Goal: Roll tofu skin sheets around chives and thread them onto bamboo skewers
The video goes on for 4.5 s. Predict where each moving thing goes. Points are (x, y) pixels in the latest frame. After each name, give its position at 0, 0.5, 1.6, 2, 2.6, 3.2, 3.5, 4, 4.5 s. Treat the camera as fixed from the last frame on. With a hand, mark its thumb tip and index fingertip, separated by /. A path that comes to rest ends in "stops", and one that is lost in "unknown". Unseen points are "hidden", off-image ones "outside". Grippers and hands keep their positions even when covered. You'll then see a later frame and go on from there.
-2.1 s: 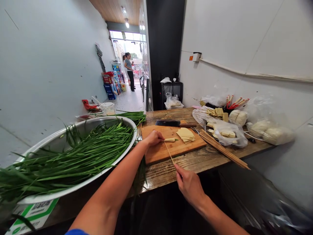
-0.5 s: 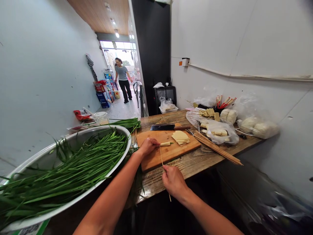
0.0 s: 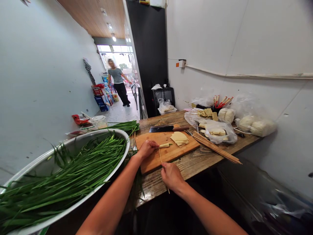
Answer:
bamboo skewer: (162, 164) (161, 158) (150, 158) (166, 152) (162, 151) stops
tofu skin piece: (164, 146) (164, 146) (151, 142) (166, 139) (165, 142) stops
tofu skin piece: (179, 137) (179, 137) (178, 135) (180, 128) (154, 153) (156, 160) stops
left hand: (158, 147)/(161, 148) (159, 147)/(161, 148) (145, 142)/(148, 142) (161, 139)/(164, 142) (151, 154)/(156, 148) (160, 172)/(161, 161) (155, 175)/(157, 163) (157, 175)/(159, 165) (155, 177)/(157, 168)
right hand: (165, 170)/(161, 171) (165, 164)/(162, 166) (184, 139)/(185, 141) (186, 126)/(185, 128) (158, 155)/(159, 157) (171, 158)/(171, 158) (164, 157)/(163, 159) (157, 147)/(156, 145) (154, 150)/(152, 149)

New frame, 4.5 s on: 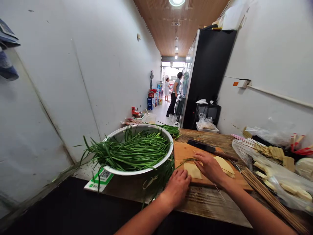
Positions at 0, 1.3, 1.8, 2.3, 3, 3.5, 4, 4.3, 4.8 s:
small bunch of chives: hidden (152, 141) (155, 146) (155, 147) (159, 146) (190, 152) (244, 205) (248, 215) (257, 230)
left hand: (189, 186)/(193, 179) (151, 146)/(147, 152) (152, 148)/(150, 151) (153, 150)/(152, 152) (155, 150)/(153, 152) (193, 153)/(191, 159) (240, 205)/(237, 214) (254, 223)/(242, 227) outside
right hand: (196, 160)/(193, 158) (165, 142)/(159, 139) (162, 146)/(157, 142) (159, 150)/(154, 143) (166, 146)/(163, 142) (195, 155)/(194, 156) (278, 222)/(272, 196) (264, 232)/(262, 210) (261, 227)/(250, 225)

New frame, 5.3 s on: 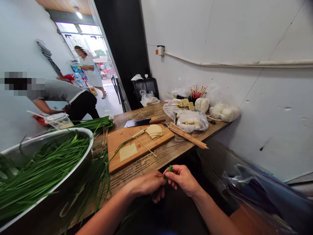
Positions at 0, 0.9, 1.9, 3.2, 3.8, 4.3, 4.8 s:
small bunch of chives: (167, 174) (163, 174) (166, 168) (156, 169) (151, 173) (135, 156) (124, 148)
left hand: (170, 182)/(168, 194) (158, 167)/(163, 163) (166, 170)/(164, 182) (156, 170)/(155, 179) (150, 174)/(145, 184) (134, 158)/(132, 165) (121, 147)/(126, 151)
right hand: (165, 172)/(164, 175) (168, 167)/(165, 169) (165, 167)/(164, 171) (166, 175)/(160, 156) (159, 168)/(159, 173) (135, 155)/(139, 155) (121, 147)/(124, 150)

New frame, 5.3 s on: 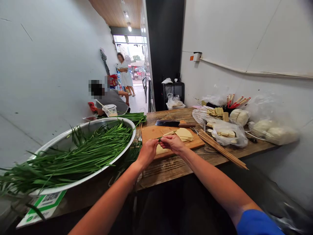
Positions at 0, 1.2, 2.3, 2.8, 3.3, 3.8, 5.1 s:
small bunch of chives: (159, 140) (161, 151) stops
left hand: (158, 143)/(161, 143) (159, 151)/(160, 154) (160, 153)/(158, 156) (160, 152)/(159, 155) (158, 152)/(158, 156) (159, 152)/(157, 155) (158, 154)/(159, 157)
right hand: (161, 138)/(160, 140) (165, 151)/(166, 153) (168, 148)/(166, 151) (167, 151)/(169, 152) (165, 153)/(167, 153) stops

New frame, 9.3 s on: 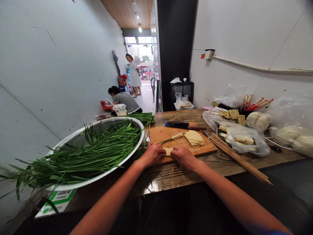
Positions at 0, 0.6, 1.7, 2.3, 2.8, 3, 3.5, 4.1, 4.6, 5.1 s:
bamboo skewer: (178, 143) (178, 143) (178, 143) (178, 143) (178, 143) (178, 143) (190, 165) (175, 191) (166, 187) (162, 187)
tofu skin piece: (177, 136) (177, 136) (177, 136) (177, 136) (175, 134) (175, 134) (186, 135) (175, 165) (171, 161) (170, 161)
left hand: (166, 154)/(166, 157) (167, 155)/(166, 158) (163, 148)/(165, 151) (166, 151)/(165, 152) (165, 150)/(167, 150) (165, 150)/(167, 150) (164, 148)/(163, 152) (163, 148)/(165, 149) stops
right hand: (172, 155)/(174, 158) (172, 152)/(171, 155) (171, 150)/(173, 152) (173, 147)/(174, 149) unknown

